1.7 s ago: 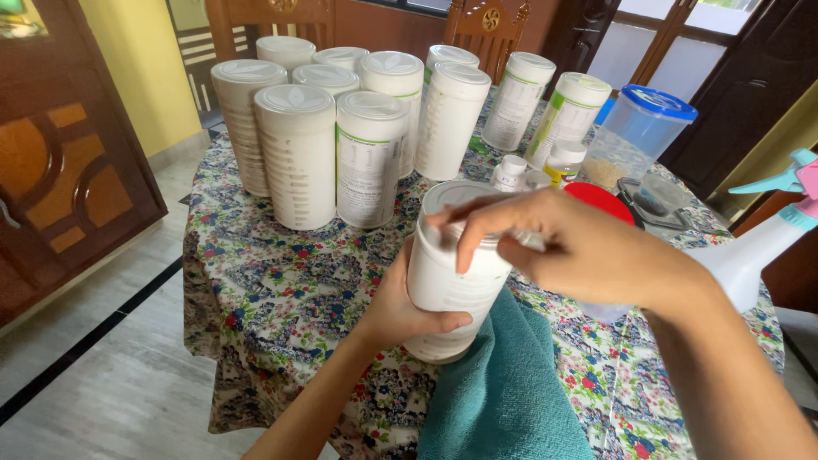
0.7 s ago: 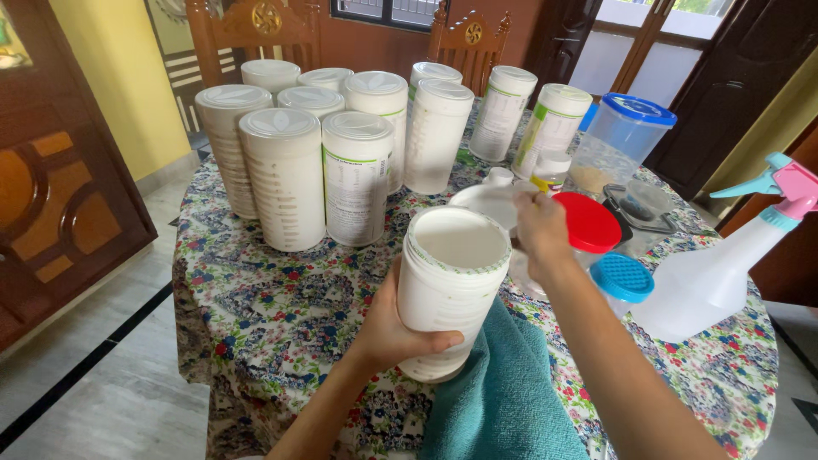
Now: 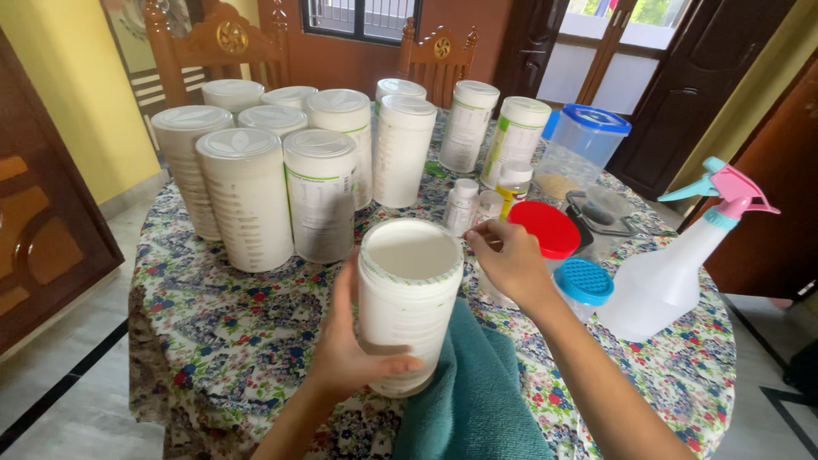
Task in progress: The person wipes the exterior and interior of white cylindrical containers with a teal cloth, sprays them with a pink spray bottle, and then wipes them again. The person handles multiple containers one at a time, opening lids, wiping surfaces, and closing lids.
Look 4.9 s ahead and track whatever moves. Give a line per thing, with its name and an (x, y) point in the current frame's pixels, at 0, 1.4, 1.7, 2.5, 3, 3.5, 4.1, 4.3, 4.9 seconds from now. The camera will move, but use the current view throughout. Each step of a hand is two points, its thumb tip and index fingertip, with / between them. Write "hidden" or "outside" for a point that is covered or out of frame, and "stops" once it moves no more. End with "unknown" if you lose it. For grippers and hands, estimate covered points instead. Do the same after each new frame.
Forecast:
white cylindrical container: (406, 307) (397, 296) (397, 296) (397, 296) (401, 323) (386, 288) (396, 292) (401, 289) (384, 284)
spray bottle with pink head: (667, 271) (693, 269) (736, 274) (696, 408) outside outside outside outside outside
left hand: (420, 360)/(356, 247) (701, 197)/(693, 189) (734, 194)/(726, 184) (594, 224)/(601, 206) (353, 307)/(381, 278) (390, 274)/(406, 257) (365, 261)/(382, 249) (387, 264)/(402, 249) (354, 264)/(371, 242)
right hand: (471, 234)/(474, 234) (710, 231)/(722, 248) (745, 233)/(745, 221) (622, 307)/(611, 289) (515, 357)/(511, 326) (487, 342)/(476, 309) (494, 341)/(473, 308) (488, 337)/(472, 302) (486, 348)/(469, 313)

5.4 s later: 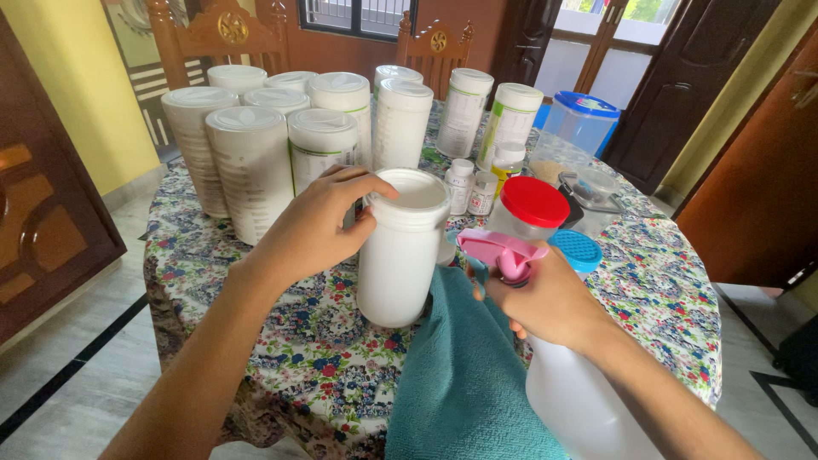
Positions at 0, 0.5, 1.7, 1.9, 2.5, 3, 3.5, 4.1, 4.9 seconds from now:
spray bottle with pink head: (565, 371) (558, 368) (569, 369) (583, 357) (674, 286) (761, 200) (669, 219) (636, 231) (637, 240)
left hand: (371, 218)/(389, 196) (387, 216)/(409, 201) (421, 211)/(432, 189) (443, 204)/(446, 171) (685, 375)/(630, 233) (776, 271)/(727, 169) (670, 263)/(644, 203) (631, 260)/(613, 218) (536, 300)/(497, 302)
right hand: (489, 289)/(483, 280) (479, 290)/(468, 277) (497, 281)/(499, 273) (510, 268)/(497, 239) (678, 157)/(667, 143) (750, 172)/(759, 164) (663, 193)/(680, 192) (631, 214)/(653, 218) (541, 260)/(541, 255)

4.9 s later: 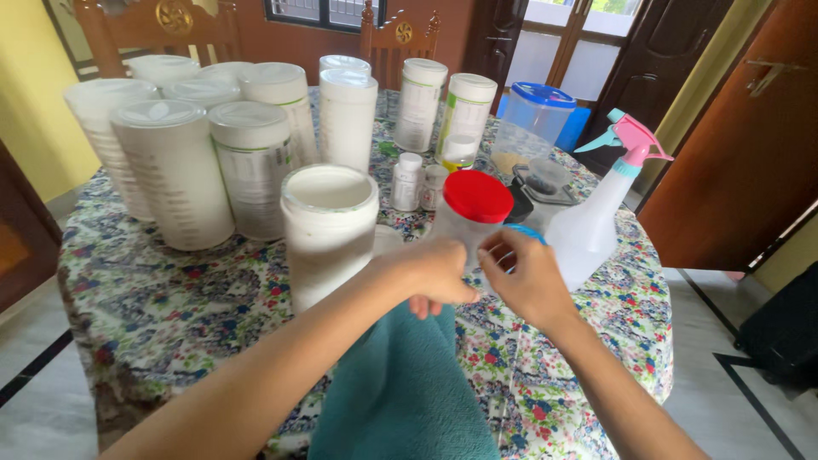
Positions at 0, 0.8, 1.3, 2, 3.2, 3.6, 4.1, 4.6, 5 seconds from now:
white cylindrical container: (330, 234) (330, 234) (330, 234) (330, 234) (386, 290) (390, 287) (388, 275) (379, 284) (374, 281)
teal cloth: (403, 390) (422, 403) (435, 400) (419, 408) (411, 423) (392, 426) (402, 367) (382, 381) (397, 364)
left hand: (476, 300)/(438, 302) (402, 338)/(396, 320) (441, 289)/(442, 279) (459, 270)/(434, 274) (365, 289)/(358, 253) (363, 290)/(384, 278) (355, 283)/(376, 274) (354, 281)/(375, 276) (347, 280)/(374, 274)
right hand: (482, 257)/(485, 251) (469, 291)/(462, 274) (477, 286)/(464, 259) (426, 289)/(405, 259) (452, 263)/(456, 227) (399, 280)/(409, 226) (358, 359)/(363, 305) (391, 262)/(411, 222) (370, 316)/(377, 269)

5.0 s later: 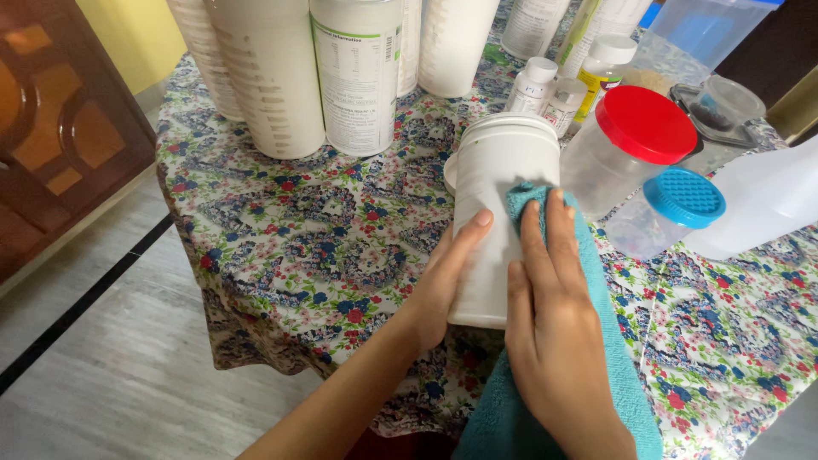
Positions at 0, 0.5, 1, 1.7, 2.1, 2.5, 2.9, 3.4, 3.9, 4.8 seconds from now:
teal cloth: (582, 351) (539, 366) (552, 357) (546, 375) (544, 384) (558, 372) (552, 381) (536, 389) (601, 358) (596, 354)
right hand: (517, 271)/(530, 209) (560, 209)/(581, 170) (513, 219)/(541, 150) (509, 209)/(529, 141) (543, 240)/(578, 182) (522, 230)/(537, 164) (553, 248)/(577, 195) (550, 246)/(568, 194) (500, 283)/(532, 219) (512, 264)/(522, 189)

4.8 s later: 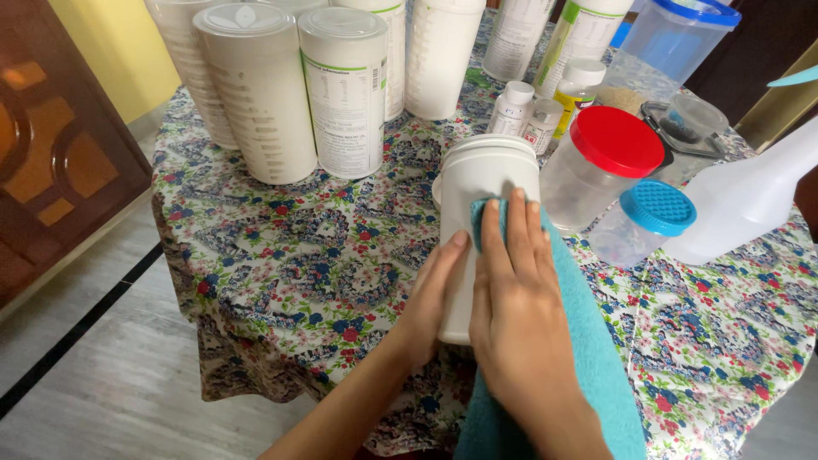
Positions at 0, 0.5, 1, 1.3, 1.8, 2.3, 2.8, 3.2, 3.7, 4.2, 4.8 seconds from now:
teal cloth: (569, 358) (524, 375) (563, 373) (519, 394) (514, 390) (568, 352) (523, 386) (528, 375) (557, 382) (516, 387) (510, 382)
right hand: (490, 278)/(495, 209) (534, 235)/(555, 195) (504, 292)/(521, 230) (532, 275)/(553, 232) (544, 245)/(549, 224) (490, 265)/(522, 200) (530, 251)/(561, 213) (495, 228)/(520, 160) (494, 277)/(535, 218) (536, 251)/(548, 221) (535, 239)/(555, 198)

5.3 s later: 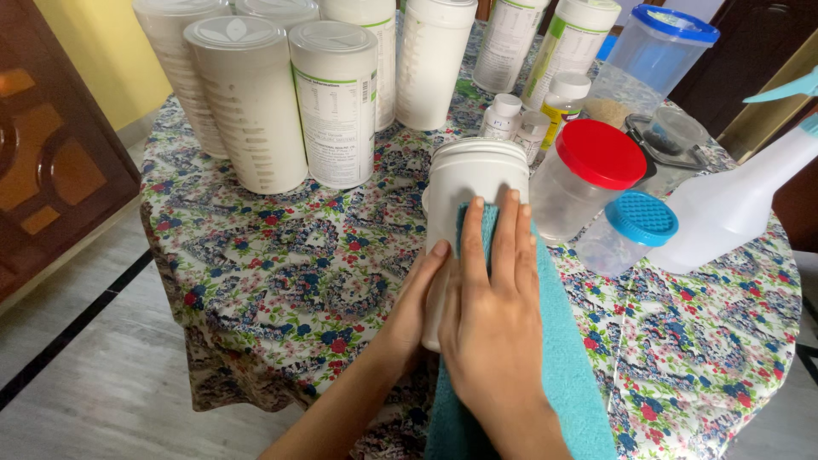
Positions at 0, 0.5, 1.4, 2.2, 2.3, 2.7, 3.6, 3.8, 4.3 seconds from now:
teal cloth: (556, 364) (500, 389) (504, 390) (544, 378) (523, 383) (494, 371) (505, 430) (560, 426) (500, 456)
left hand: (440, 245)/(462, 240) (440, 244)/(477, 249) (442, 246)/(449, 242) (440, 249)/(468, 245) (440, 248)/(470, 247) (443, 247)/(469, 245) (435, 248)/(458, 239) (437, 247)/(458, 237) (434, 247)/(453, 234)
right hand: (460, 274)/(480, 201) (512, 239)/(543, 193) (504, 283)/(544, 234) (483, 295)/(515, 233) (487, 282)/(508, 214) (505, 195)/(529, 147) (531, 314)/(543, 273) (484, 347)/(506, 284) (532, 297)/(546, 258)

